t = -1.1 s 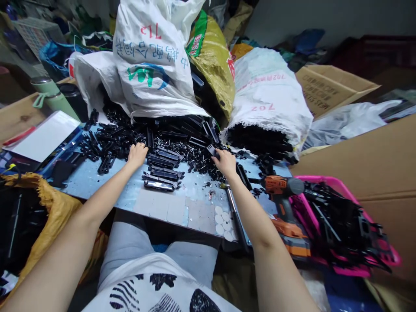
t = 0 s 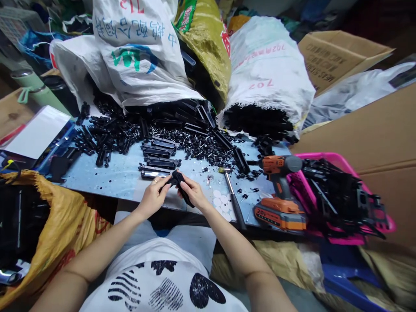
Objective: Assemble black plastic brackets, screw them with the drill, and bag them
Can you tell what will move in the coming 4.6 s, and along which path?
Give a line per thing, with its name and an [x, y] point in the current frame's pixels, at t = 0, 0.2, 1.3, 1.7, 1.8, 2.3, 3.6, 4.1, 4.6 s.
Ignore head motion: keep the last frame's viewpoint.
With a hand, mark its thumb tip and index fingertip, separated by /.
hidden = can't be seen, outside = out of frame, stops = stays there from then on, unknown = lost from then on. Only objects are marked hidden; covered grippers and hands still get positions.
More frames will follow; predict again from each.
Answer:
long black plastic bracket shell: [183, 189] [182, 182] [174, 189] stops
black plastic bracket channel: hidden hidden hidden hidden hidden [246, 123] [201, 193] stops
left hand: [169, 185]/[172, 175] [169, 186]/[173, 176] [169, 196]/[173, 183] stops
right hand: [180, 183]/[176, 171] [180, 188]/[177, 172] [232, 124]/[238, 120] unknown

